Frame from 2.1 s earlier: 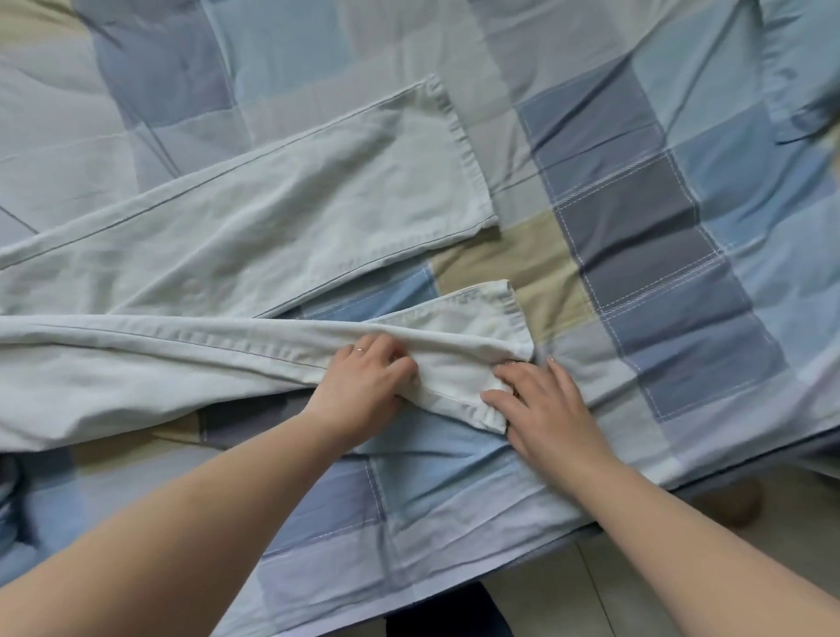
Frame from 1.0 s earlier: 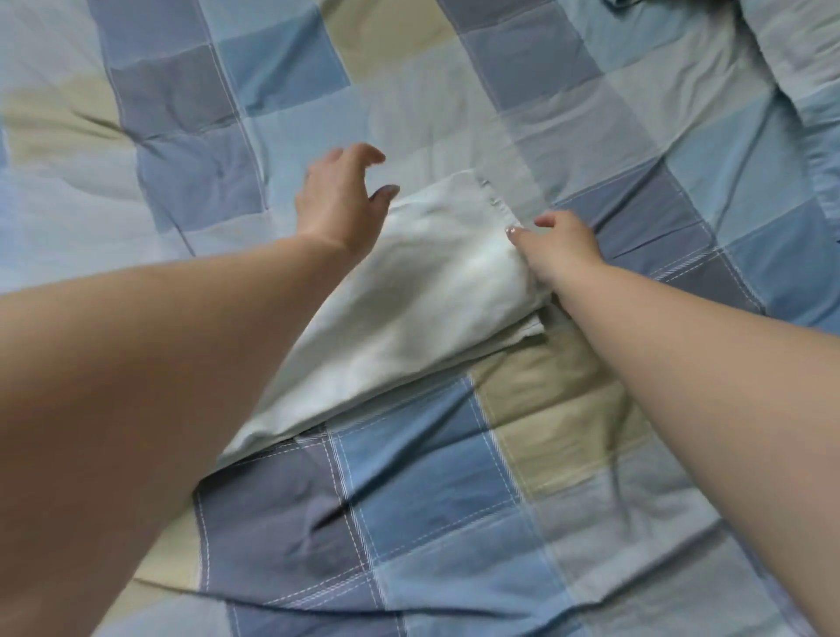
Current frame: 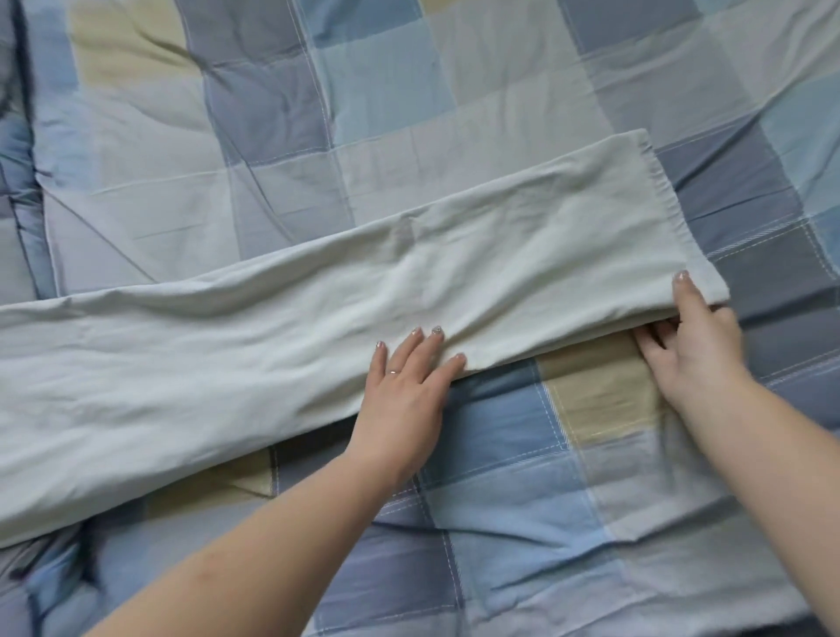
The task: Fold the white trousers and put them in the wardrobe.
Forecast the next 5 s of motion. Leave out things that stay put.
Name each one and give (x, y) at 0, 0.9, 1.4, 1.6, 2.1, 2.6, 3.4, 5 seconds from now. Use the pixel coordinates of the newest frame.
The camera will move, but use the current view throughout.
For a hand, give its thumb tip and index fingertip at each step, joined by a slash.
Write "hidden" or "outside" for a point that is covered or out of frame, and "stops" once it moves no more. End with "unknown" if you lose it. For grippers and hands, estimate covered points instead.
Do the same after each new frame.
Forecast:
white trousers: (276, 341) (131, 381) (32, 414) outside outside (10, 463) (7, 480) (75, 413)
left hand: (421, 405)/(449, 362) (92, 440)/(86, 447) outside outside outside outside outside outside
right hand: (674, 272)/(681, 272) (113, 510)/(118, 499) outside/(22, 498) outside/(0, 500) outside (23, 619)/outside outside (277, 399)/(298, 339)

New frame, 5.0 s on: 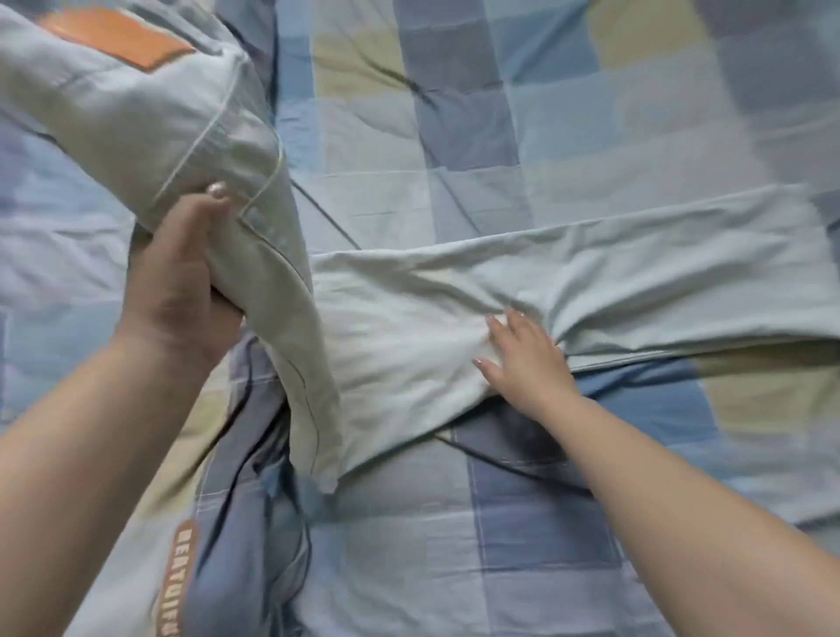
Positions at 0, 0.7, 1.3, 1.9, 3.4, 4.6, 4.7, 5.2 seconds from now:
white trousers: (367, 328) (650, 266) (634, 274) (600, 304) (590, 320) (626, 306) (651, 292) (814, 243)
left hand: (228, 203)/(232, 177) (764, 302)/(792, 276) (708, 336)/(770, 310) (550, 424)/(552, 433) (567, 313)/(535, 262) (571, 289)/(565, 314) (605, 270)/(639, 294) outside

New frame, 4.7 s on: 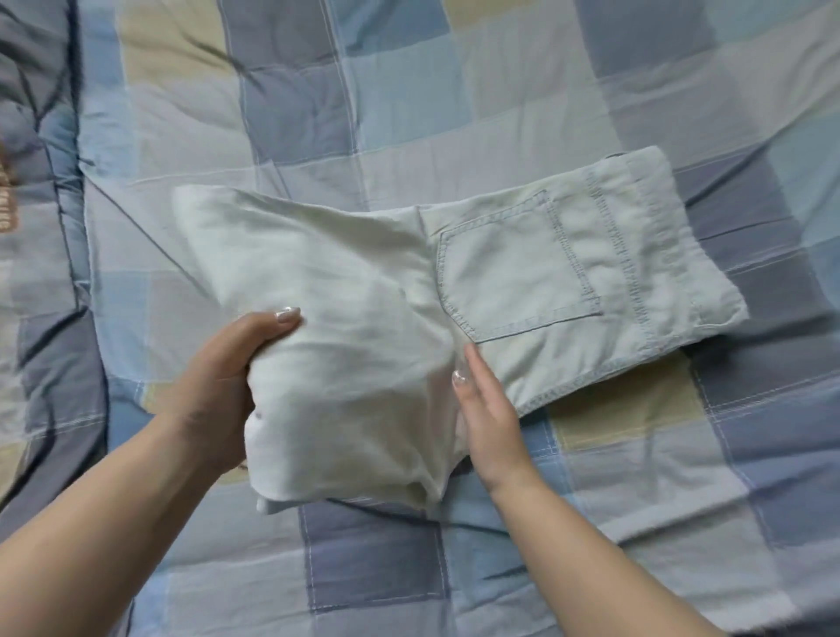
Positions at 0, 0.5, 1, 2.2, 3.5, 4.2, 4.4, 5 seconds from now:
white trousers: (427, 315) (684, 231) (659, 262) (617, 284) hidden hidden hidden hidden
left hand: (308, 315)/(329, 348) (716, 166)/(718, 142) (537, 252)/(513, 229) (505, 289)/(497, 292) unknown
right hand: (451, 376)/(459, 340) outside/(692, 165) (730, 237)/(731, 241) (661, 238)/(658, 244) unknown

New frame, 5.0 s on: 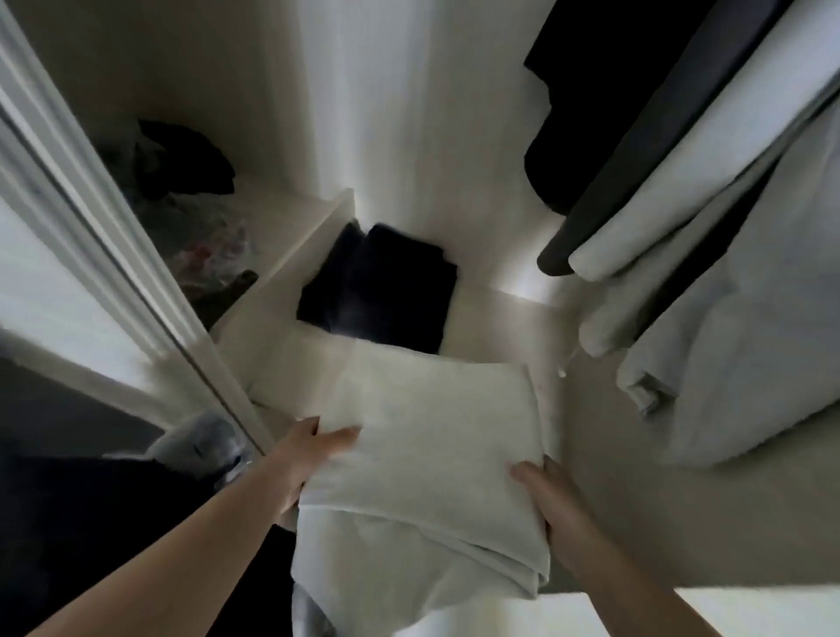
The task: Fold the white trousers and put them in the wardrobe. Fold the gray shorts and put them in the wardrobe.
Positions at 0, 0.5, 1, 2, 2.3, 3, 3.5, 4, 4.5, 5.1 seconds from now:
white trousers: (427, 479) (478, 423) (487, 407) (513, 329) (515, 325) (473, 282) hidden hidden hidden hidden
left hand: (364, 429)/(361, 429) (438, 396)/(434, 390) (446, 423)/(451, 392) (494, 359)/(490, 339) (499, 348)/(496, 320) (348, 312)/(352, 306) outside unknown
right hand: (510, 473)/(501, 458) (536, 428)/(541, 443) (503, 432)/(522, 404) (499, 354)/(520, 332) (503, 353)/(521, 328) (379, 295)/(377, 282) (73, 408)/(39, 401) unknown

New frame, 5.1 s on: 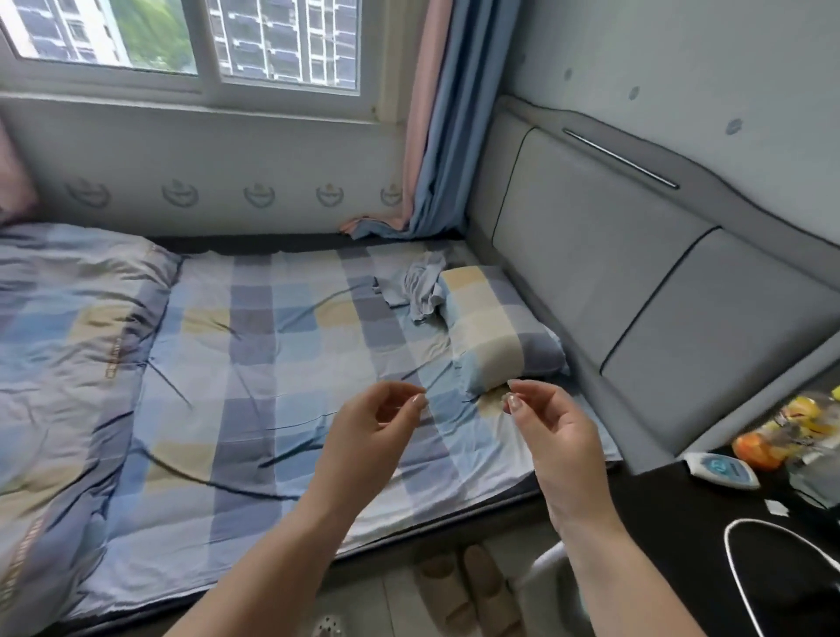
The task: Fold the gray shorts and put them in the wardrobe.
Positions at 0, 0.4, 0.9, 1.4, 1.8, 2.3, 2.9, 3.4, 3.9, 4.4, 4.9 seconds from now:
gray drawstring shorts: (415, 285) (415, 285) (415, 285) (415, 285) (416, 283) (410, 268) (336, 300) (248, 247) (287, 236) (354, 245) (342, 244)
left hand: (422, 399)/(428, 397) (371, 272)/(375, 270) (382, 228)/(386, 229) (403, 268)/(406, 267) (412, 290)/(412, 286) (414, 277)/(416, 277) (343, 284)/(341, 291) (248, 238)/(253, 241) (279, 215)/(281, 200) (324, 124)/(313, 119) (309, 101)/(301, 97)
right hand: (509, 400)/(510, 386) (438, 264)/(436, 253) (421, 237)/(418, 229) (436, 286)/(435, 284) (437, 305)/(435, 300) (410, 272)/(412, 276) (338, 283)/(331, 274) (248, 243)/(241, 213) (307, 184)/(300, 181) (312, 159)/(292, 129) (374, 313)/(369, 312)

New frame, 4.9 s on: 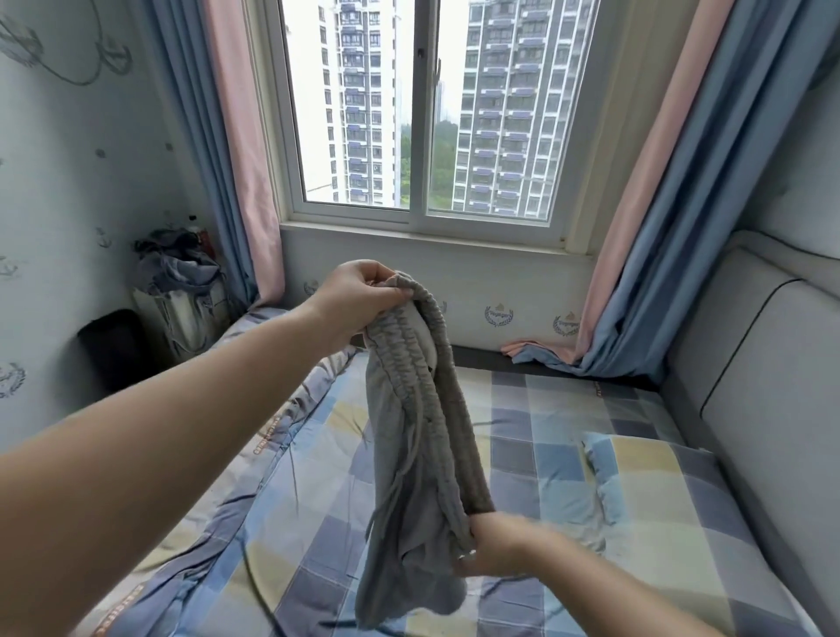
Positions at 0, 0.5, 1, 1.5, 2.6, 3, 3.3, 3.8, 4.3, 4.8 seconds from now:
gray drawstring shorts: (420, 460) (406, 460) (347, 481) (190, 561) outside (330, 563) (347, 562) (334, 567) (335, 561) (379, 582)
left hand: (414, 295)/(404, 292) (282, 331)/(281, 329) (253, 368)/(245, 382) (147, 420)/(118, 415) (201, 499)/(209, 489) (317, 472)/(308, 453) (322, 481)/(310, 458) (277, 543)/(271, 536) (266, 583)/(287, 557) unknown
right hand: (441, 569)/(445, 548) (520, 418)/(535, 421) (510, 418)/(496, 411) (399, 561)/(418, 577) (406, 583)/(403, 566) (415, 508)/(428, 497) (402, 508)/(416, 495) (305, 505)/(306, 491) (292, 501)/(313, 491) (396, 513)/(408, 491)

